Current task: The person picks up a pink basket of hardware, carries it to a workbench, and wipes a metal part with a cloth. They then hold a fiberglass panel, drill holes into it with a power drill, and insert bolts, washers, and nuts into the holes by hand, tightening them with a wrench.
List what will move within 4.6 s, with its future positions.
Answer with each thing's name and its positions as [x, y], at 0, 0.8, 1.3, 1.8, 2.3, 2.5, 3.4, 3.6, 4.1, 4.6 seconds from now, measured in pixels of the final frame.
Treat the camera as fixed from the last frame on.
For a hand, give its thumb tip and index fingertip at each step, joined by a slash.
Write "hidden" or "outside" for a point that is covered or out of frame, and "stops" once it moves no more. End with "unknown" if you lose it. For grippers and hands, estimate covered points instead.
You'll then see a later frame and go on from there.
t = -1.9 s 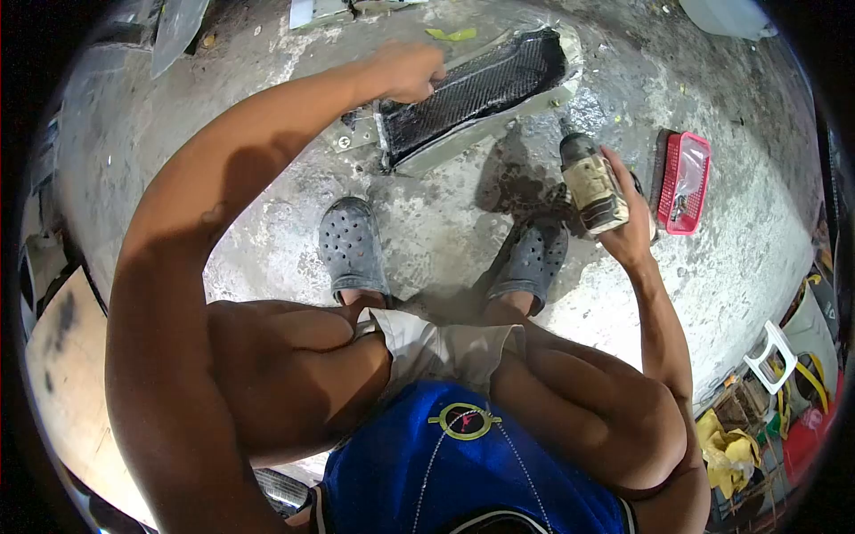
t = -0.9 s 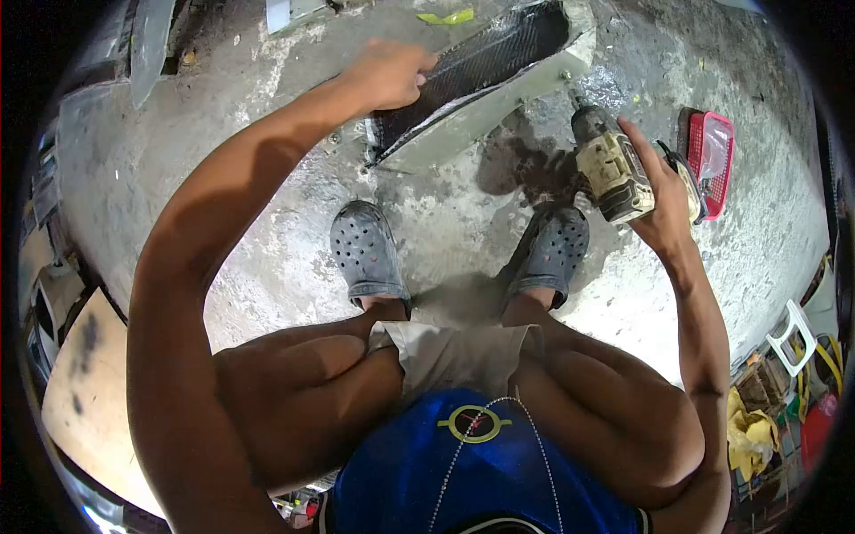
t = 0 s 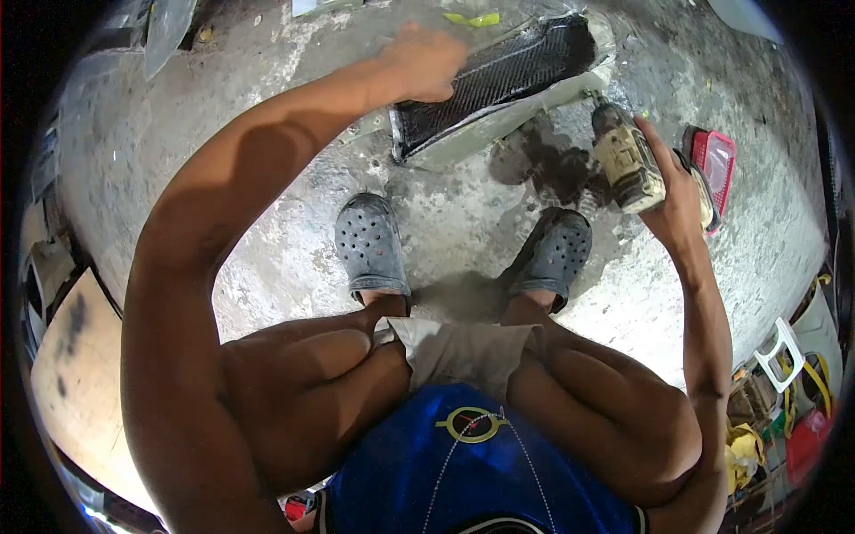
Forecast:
beige cordless impact driver: [637, 163] [628, 159] [621, 161] [621, 171] [605, 188] [596, 181] [595, 169] [596, 172] [600, 191] [595, 176]
left hand: [443, 73]/[453, 59] [435, 82]/[433, 79] [443, 82]/[443, 76] [440, 81]/[441, 74] stops
right hand: [630, 179]/[639, 117] [623, 173]/[627, 109] [618, 177]/[621, 114] [619, 183]/[625, 120] [593, 206]/[604, 136] [585, 200]/[591, 126] [587, 180]/[586, 119] [584, 183]/[586, 120] [595, 203]/[591, 143] [587, 190]/[586, 125]

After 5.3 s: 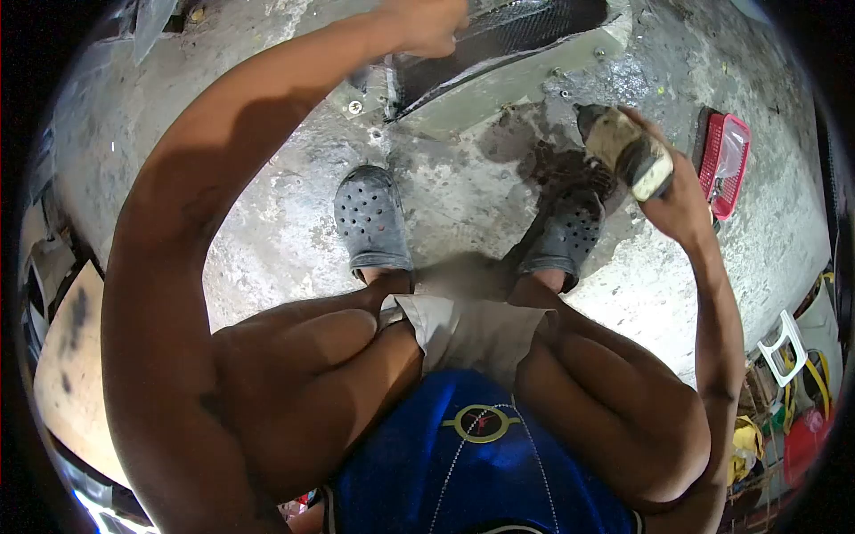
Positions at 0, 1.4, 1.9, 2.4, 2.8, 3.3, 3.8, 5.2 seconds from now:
beige cordless impact driver: [631, 154] [572, 165] [581, 181] [556, 190] [518, 196] [507, 196] [513, 201] [620, 196]
fiberglass mold panel with carbon fiber lining: [508, 56] [505, 62] [501, 61] [500, 63] [501, 62] [501, 64] [499, 65] [472, 75]
left hand: [436, 39]/[441, 39] [438, 37]/[443, 35] [439, 39]/[441, 37] [437, 37]/[442, 35] [440, 36]/[446, 34] [440, 36]/[445, 34] [452, 45]/[443, 36] [446, 41]/[455, 27]
right hand: [622, 175]/[624, 109] [570, 177]/[548, 121] [581, 194]/[564, 134] [562, 200]/[536, 144] [538, 197]/[491, 157] [524, 194]/[484, 152] [525, 196]/[489, 153] [591, 172]/[558, 130]

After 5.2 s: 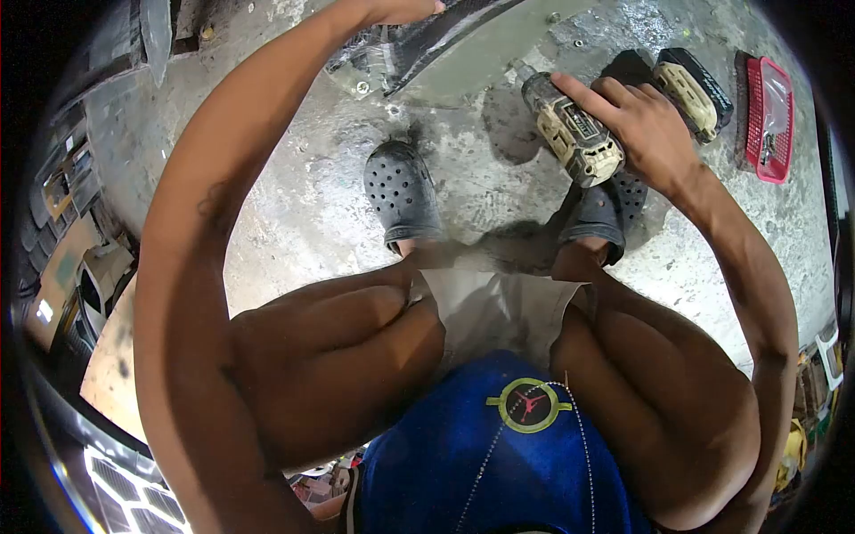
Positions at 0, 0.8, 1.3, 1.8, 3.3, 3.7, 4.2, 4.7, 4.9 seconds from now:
beige cordless impact driver: [601, 120] [579, 123] [646, 171] [706, 237] [767, 225] stops
fiberglass mold panel with carbon fiber lining: [470, 37] [466, 41] [460, 42] [523, 4] outside outside outside outside outside
left hand: [433, 10]/outside [432, 12]/[434, 0] [436, 10]/[435, 1] [450, 7]/outside [585, 37]/[571, 9] outside outside outside outside
right hand: [613, 122]/[558, 75] [601, 142]/[560, 68] [649, 181]/[631, 127] [696, 256]/[702, 204] outside outside outside [591, 48]/[582, 42] [585, 50]/[583, 48]

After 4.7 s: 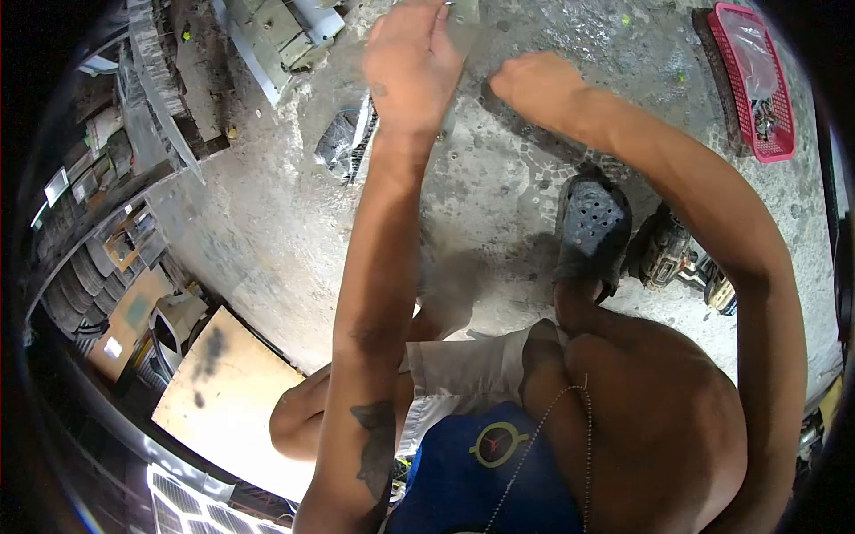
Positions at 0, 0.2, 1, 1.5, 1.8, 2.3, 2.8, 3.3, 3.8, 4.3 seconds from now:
fiberglass mold panel with carbon fiber lining: [452, 69] [377, 110] [454, 64] stops
short metal bolt with washer: [446, 4] [465, 12] [570, 83] [581, 85] [581, 82] [579, 69] [581, 79] [576, 72] [577, 52] [568, 55]
round metal washer: hidden hidden hidden hidden [590, 84] [597, 62] [594, 65] [609, 60] [587, 52] [589, 52]
left hand: [442, 11]/[441, 3] [457, 18]/[454, 10] [562, 65]/[563, 54] [570, 78]/[572, 63] [564, 67]/[573, 65] [565, 66]/[572, 58] [574, 78]/[570, 70] [572, 73]/[566, 50] [565, 60]/[554, 30] [547, 52]/[548, 41]
right hand: [521, 92]/[513, 88] [517, 96]/[517, 93] [581, 62]/[580, 66] [591, 71]/[589, 75] [596, 68]/[597, 71] [606, 47]/[612, 41] [597, 52]/[604, 46] [616, 56]/[597, 54] [602, 44]/[596, 40] [612, 66]/[595, 37]

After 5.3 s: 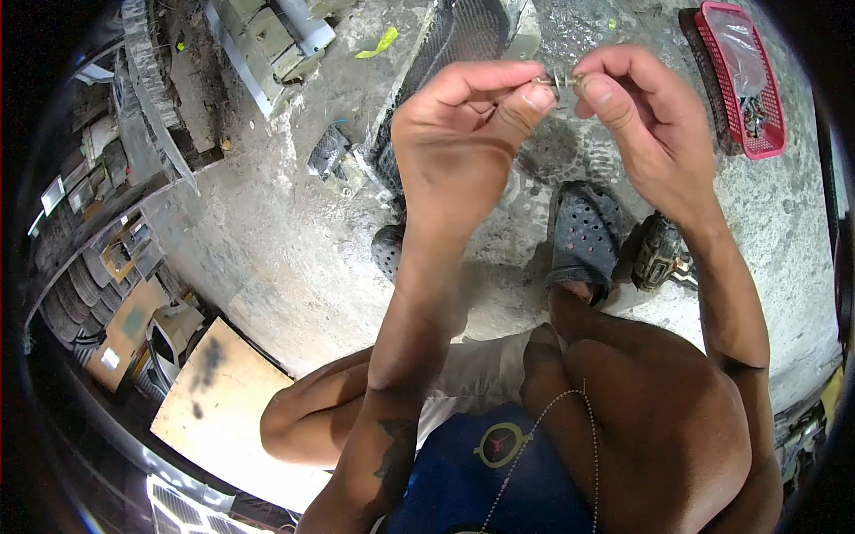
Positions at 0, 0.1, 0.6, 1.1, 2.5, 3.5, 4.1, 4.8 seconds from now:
fiberglass mold panel with carbon fiber lining: [448, 57] [448, 57] [448, 57] [426, 87] [429, 87] [428, 82] stops
short metal bolt with washer: hidden hidden hidden hidden [433, 97] [427, 98] [421, 97] [408, 88]
left hand: [539, 91]/[531, 65] [550, 99]/[545, 69] [519, 95]/[516, 69] [459, 128]/[439, 108] [425, 96]/[420, 82] [408, 106]/[401, 90] [405, 95]/[395, 84] [407, 89]/[403, 77]
right hand: [592, 79]/[577, 77] [590, 79]/[586, 92] [747, 75]/[721, 69] [638, 74]/[634, 89] [443, 88]/[435, 85] [437, 92]/[431, 91] [443, 96]/[436, 95] [433, 86]/[423, 86]

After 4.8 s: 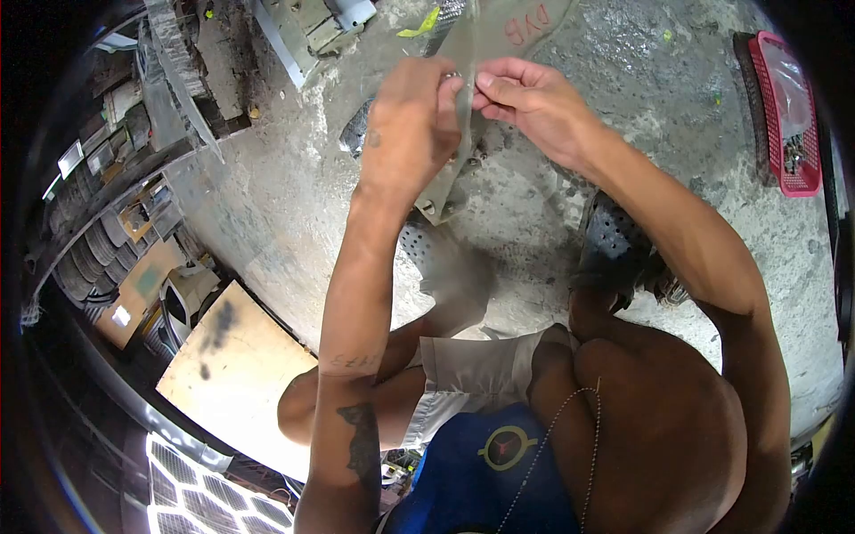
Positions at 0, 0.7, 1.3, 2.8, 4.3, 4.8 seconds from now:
fiberglass mold panel with carbon fiber lining: [478, 72] [454, 85] [454, 85] [454, 85] [439, 69] [452, 71]
short metal bolt with washer: [456, 76] [397, 50] [472, 47] hidden hidden hidden
left hand: [455, 77]/[451, 63] [398, 48]/[401, 42] [457, 53]/[456, 27] [320, 75]/[340, 57] [403, 130]/[401, 123] [400, 128]/[410, 114]
right hand: [482, 76]/[470, 74] [500, 51]/[491, 47] [497, 56]/[486, 36] [799, 140]/[784, 132] [425, 126]/[423, 146] [434, 115]/[430, 137]

